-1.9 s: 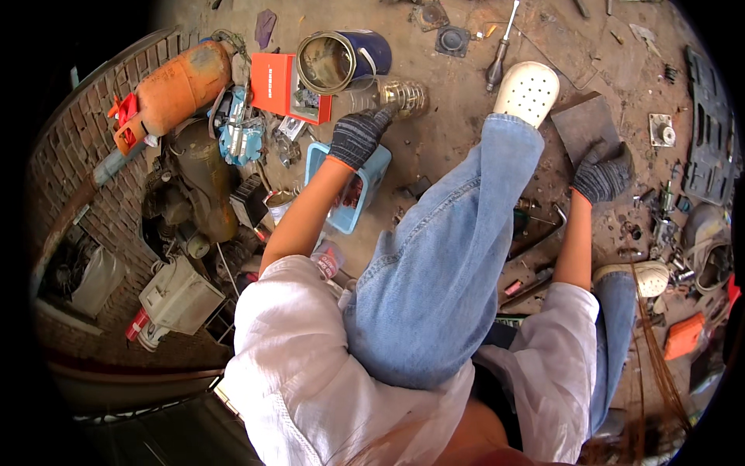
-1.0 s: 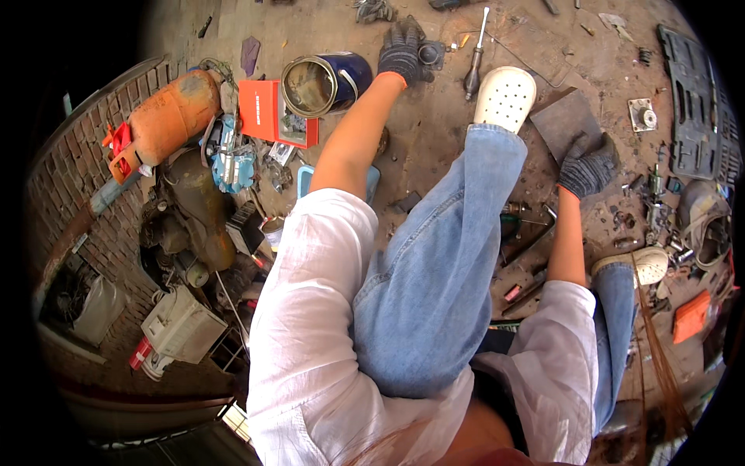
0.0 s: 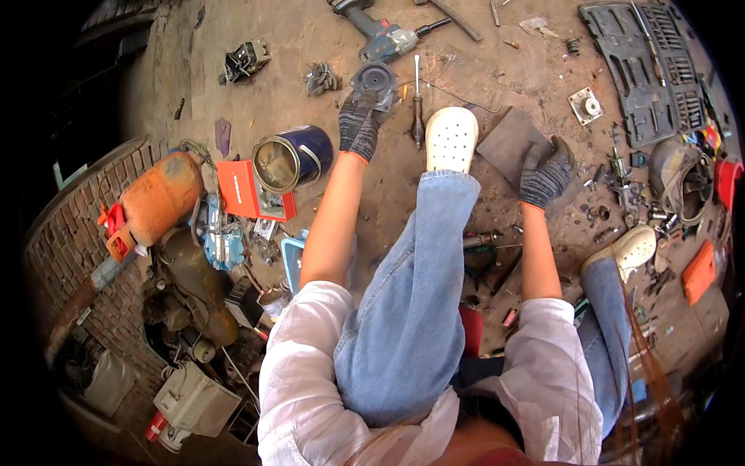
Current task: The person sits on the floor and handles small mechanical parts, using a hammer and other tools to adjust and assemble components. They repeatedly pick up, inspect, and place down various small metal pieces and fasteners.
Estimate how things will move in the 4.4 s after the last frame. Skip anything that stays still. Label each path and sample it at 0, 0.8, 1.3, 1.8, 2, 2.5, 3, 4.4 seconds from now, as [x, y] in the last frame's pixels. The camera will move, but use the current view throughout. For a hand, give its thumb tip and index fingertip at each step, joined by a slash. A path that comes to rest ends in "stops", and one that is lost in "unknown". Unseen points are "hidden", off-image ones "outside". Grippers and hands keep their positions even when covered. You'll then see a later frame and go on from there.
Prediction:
black square diaphragm with round center: [374, 84] [468, 111] [514, 146] hidden hidden hidden hidden hidden
cordless impact wrench: [375, 31] [375, 31] [375, 31] [375, 31] [375, 31] [358, 20] [349, 32] [349, 32]
long dark metal bar: [456, 19] [456, 19] [456, 19] [456, 19] [456, 19] [456, 19] [429, 3] [393, 6]
left hand: [373, 93]/[376, 84] [472, 120]/[474, 101] [519, 168]/[521, 128] [471, 116]/[467, 97] [434, 100]/[421, 80] [435, 47]/[419, 29] [421, 21]/[435, 1] [400, 27]/[388, 29]
right hand: [536, 143]/[557, 138] [526, 144]/[530, 133] [537, 137]/[516, 126] unknown

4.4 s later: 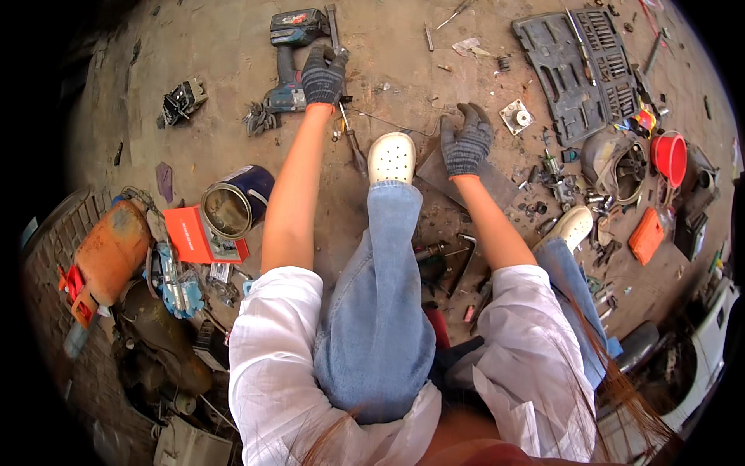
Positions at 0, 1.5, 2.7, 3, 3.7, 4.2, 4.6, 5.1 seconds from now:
long dark metal bar: [335, 37] [344, 54] stops
silver square flanged housing: [517, 116] [517, 116] [517, 116] [517, 116] [517, 116] [517, 116] [516, 116] [529, 107]
small metal pin with copper end: hidden hidden [420, 165] [420, 170] [419, 170] [460, 163] hidden hidden
left hand: [340, 57]/[328, 59] [404, 140]/[408, 132] [405, 137]/[440, 144] [411, 146]/[433, 150] [415, 148]/[434, 151] [455, 146]/[472, 151] [506, 132]/[523, 117] [512, 113]/[516, 98]
right hand: [443, 118]/[460, 105] [449, 100]/[457, 98] [529, 93]/[532, 91] [521, 99]/[525, 99] [521, 116]/[525, 115] [457, 171]/[467, 159] [597, 238]/[604, 235] [599, 211]/[604, 208]

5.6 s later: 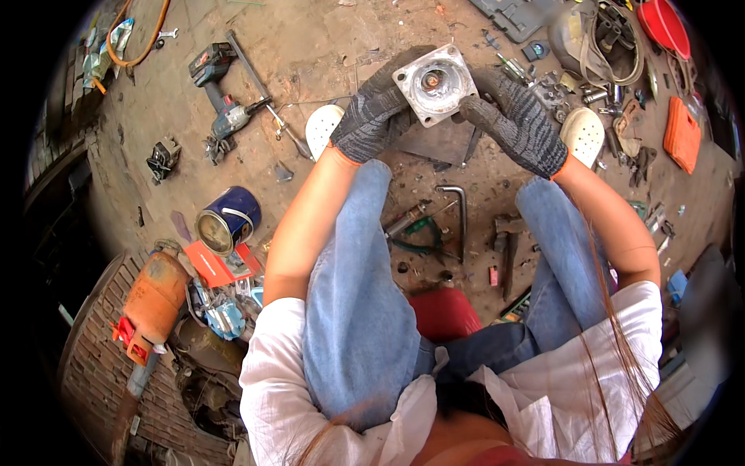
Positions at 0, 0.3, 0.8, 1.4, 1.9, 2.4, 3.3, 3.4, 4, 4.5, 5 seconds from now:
silver square flanged housing: [435, 85] [447, 101] [470, 113] [433, 84] [436, 86] [434, 92] [418, 115] [415, 109] [410, 121] [418, 115] [418, 114]
left hand: [417, 95]/[422, 56] [431, 115]/[426, 64] [459, 148]/[450, 77] [395, 86]/[417, 72] [401, 82]/[423, 79] [418, 93]/[416, 69] [409, 132]/[411, 99] [407, 129]/[409, 95] [411, 136]/[409, 101] [415, 133]/[405, 99] [418, 133]/[408, 98]
right hand: [465, 105]/[463, 83] [451, 112]/[446, 91] [456, 136]/[436, 101] [445, 124]/[445, 97] [443, 128]/[440, 98] [446, 132]/[443, 124] [454, 160]/[459, 154] [455, 160]/[459, 153] [494, 108]/[499, 89] [520, 57]/[533, 45] [540, 59]/[525, 55]

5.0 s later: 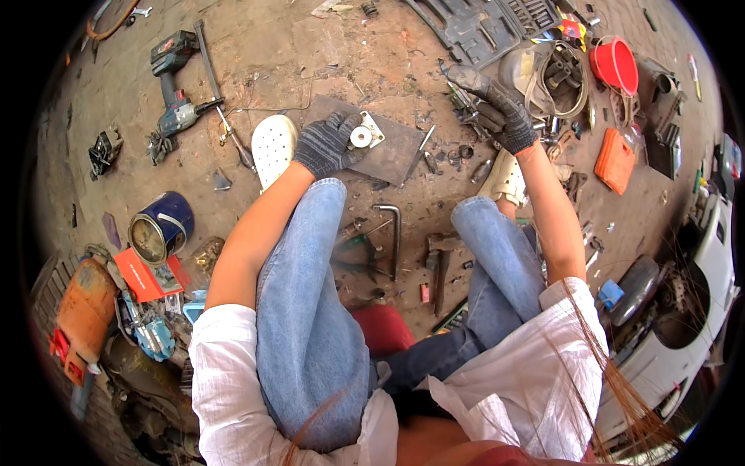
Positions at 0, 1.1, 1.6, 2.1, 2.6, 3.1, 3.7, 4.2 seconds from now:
silver square flanged housing: [364, 133] [368, 133] [367, 133] [271, 71] [277, 75] stops
dark regulator with teal center: hidden [382, 71] [382, 75] [341, 123] stops
left hand: [361, 151]/[357, 116] [364, 152]/[357, 116] [366, 152]/[358, 118] [277, 72]/[258, 62] [336, 131]/[333, 108] [333, 140]/[335, 110] [288, 100]/[293, 77] [233, 180]/[251, 124]
right hand: [490, 91]/[476, 87] [387, 89]/[406, 67] [388, 88]/[403, 71] [361, 130]/[360, 107] [420, 73]/[426, 68] [481, 97]/[479, 90] [551, 346]/[551, 338] [467, 280]/[470, 281]

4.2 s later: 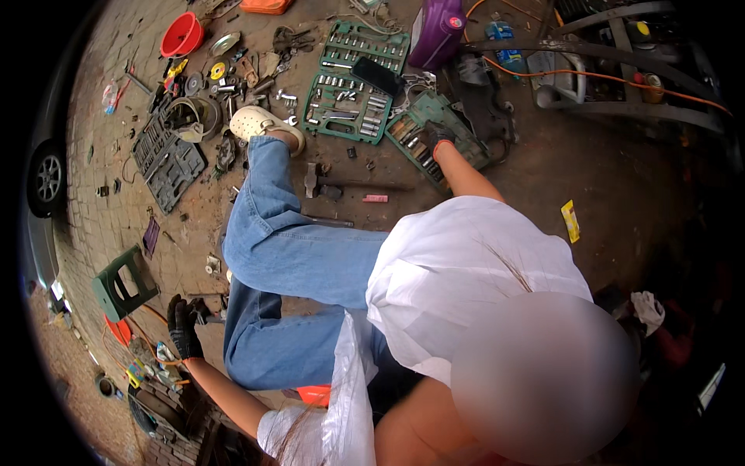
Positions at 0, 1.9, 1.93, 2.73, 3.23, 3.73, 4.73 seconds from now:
small black regulator with green center: hidden [332, 189] [324, 187] [190, 343] [204, 312] [253, 230] [237, 225]
left hand: [178, 306]/[177, 296] [220, 284]/[212, 274] [219, 282]/[211, 272] [191, 300]/[179, 282] [220, 283]/[193, 268] [255, 259]/[243, 252] [252, 217]/[245, 219]
right hand: [418, 135]/[425, 130] [344, 189]/[337, 179] [340, 188]/[333, 178] [188, 293]/[178, 282] [197, 276]/[206, 271] [257, 208]/[260, 212] [325, 172]/[341, 161]

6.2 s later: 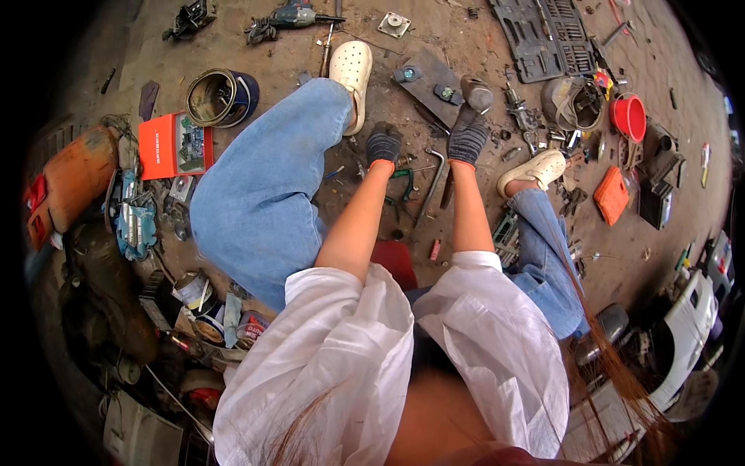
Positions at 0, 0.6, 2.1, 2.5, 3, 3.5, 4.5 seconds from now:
small black regulator with green center: [447, 93] [449, 99] [505, 242] [479, 229] [468, 218] [466, 211] hidden
wooden-handled hammer: [470, 113] [462, 173] [445, 246] [445, 246] [445, 246] [445, 246] [458, 208]
left hand: [394, 129]/[388, 128] [440, 99]/[432, 82] [488, 225]/[502, 217] [458, 210]/[472, 201] [449, 204]/[462, 196] [457, 202]/[463, 181] [456, 189]/[447, 181]
right hand: [469, 110]/[473, 109] [460, 167]/[467, 176] [526, 231]/[514, 217] [481, 227]/[483, 214] [461, 221]/[467, 215] [479, 213]/[476, 192] [465, 194]/[459, 186]

